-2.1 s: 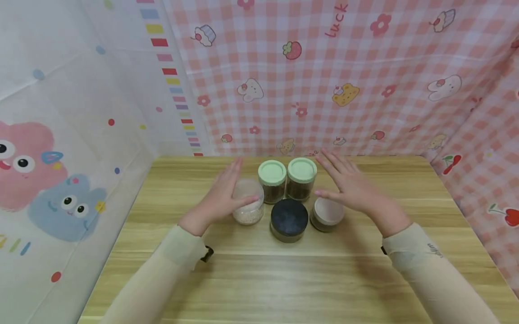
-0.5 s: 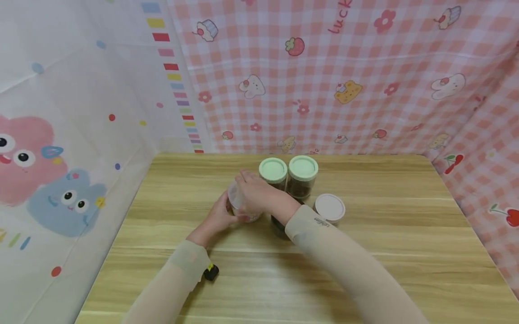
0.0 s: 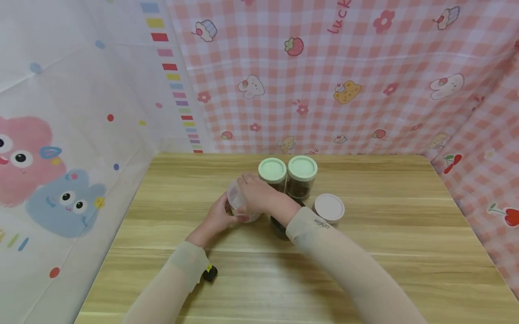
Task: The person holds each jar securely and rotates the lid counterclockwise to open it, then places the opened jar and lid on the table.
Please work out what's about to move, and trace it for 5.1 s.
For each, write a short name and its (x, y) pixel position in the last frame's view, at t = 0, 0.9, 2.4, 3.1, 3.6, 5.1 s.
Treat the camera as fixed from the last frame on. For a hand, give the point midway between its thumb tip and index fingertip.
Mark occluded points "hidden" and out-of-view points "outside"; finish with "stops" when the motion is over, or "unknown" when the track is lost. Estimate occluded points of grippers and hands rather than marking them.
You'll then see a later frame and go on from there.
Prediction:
clear jar of white flakes: (244, 212) (245, 228) (275, 256) (289, 255) (288, 254) (288, 248)
clear plastic lid: (237, 194) (240, 215) (275, 250) (290, 248) (288, 247) (288, 241)
left hand: (243, 199) (243, 220) (273, 252) (285, 250) (284, 249) (286, 242)
right hand: (236, 192) (241, 213) (274, 247) (288, 246) (282, 244) (282, 239)

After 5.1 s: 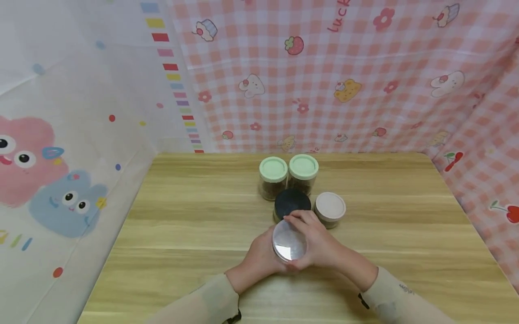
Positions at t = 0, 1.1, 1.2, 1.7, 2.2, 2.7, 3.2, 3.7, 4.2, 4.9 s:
right hand: (283, 237) (281, 238) (281, 238) (278, 237) (279, 240) (274, 238) (275, 234) (274, 237) (276, 248) (280, 242)

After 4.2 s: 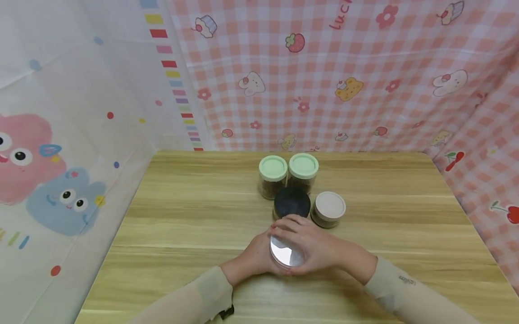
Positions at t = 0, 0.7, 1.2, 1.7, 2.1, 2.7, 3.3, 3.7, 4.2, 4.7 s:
right hand: (275, 248) (280, 241) (280, 244) (282, 245) (280, 246) (278, 245) (281, 241) (281, 242) (280, 241) (280, 238)

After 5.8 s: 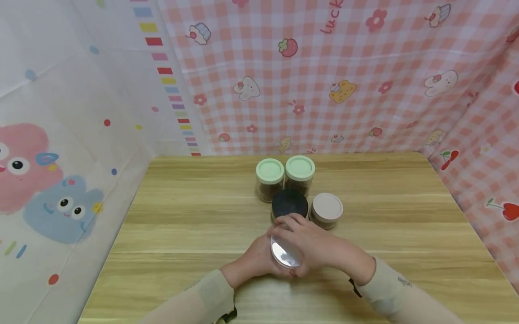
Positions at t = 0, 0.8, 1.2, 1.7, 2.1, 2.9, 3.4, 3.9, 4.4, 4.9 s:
clear jar of white flakes: (285, 256) (288, 254) (291, 248) (291, 248) (290, 248) (290, 249) (289, 248) (262, 246) (219, 233) (191, 214)
clear plastic lid: (286, 248) (297, 237) (332, 237) (330, 254) (334, 255) (326, 254) (323, 255) (297, 257) (253, 256) (231, 226)
left hand: (287, 244) (286, 246) (286, 247) (286, 247) (287, 247) (286, 247) (281, 249) (257, 247) (217, 233) (193, 218)
right hand: (277, 247) (291, 233) (325, 231) (325, 249) (329, 245) (321, 252) (319, 249) (295, 252) (256, 249) (236, 224)

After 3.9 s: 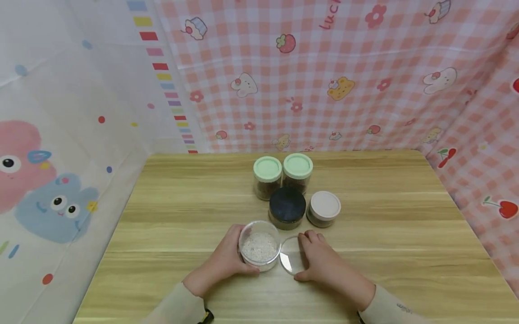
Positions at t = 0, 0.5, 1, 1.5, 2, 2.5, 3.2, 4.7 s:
clear jar of white flakes: (259, 245) (216, 231) (188, 212) (182, 200) (181, 193) stops
clear plastic lid: (294, 256) (251, 255) (229, 224) (216, 205) (214, 198) (214, 197) (219, 196) (219, 196)
left hand: (254, 246) (214, 232) (190, 216) (182, 203) (181, 197) (181, 196) (178, 191) (268, 218)
right hand: (293, 251) (254, 248) (233, 222) (222, 202) (218, 194) (217, 194) (218, 199) (300, 214)

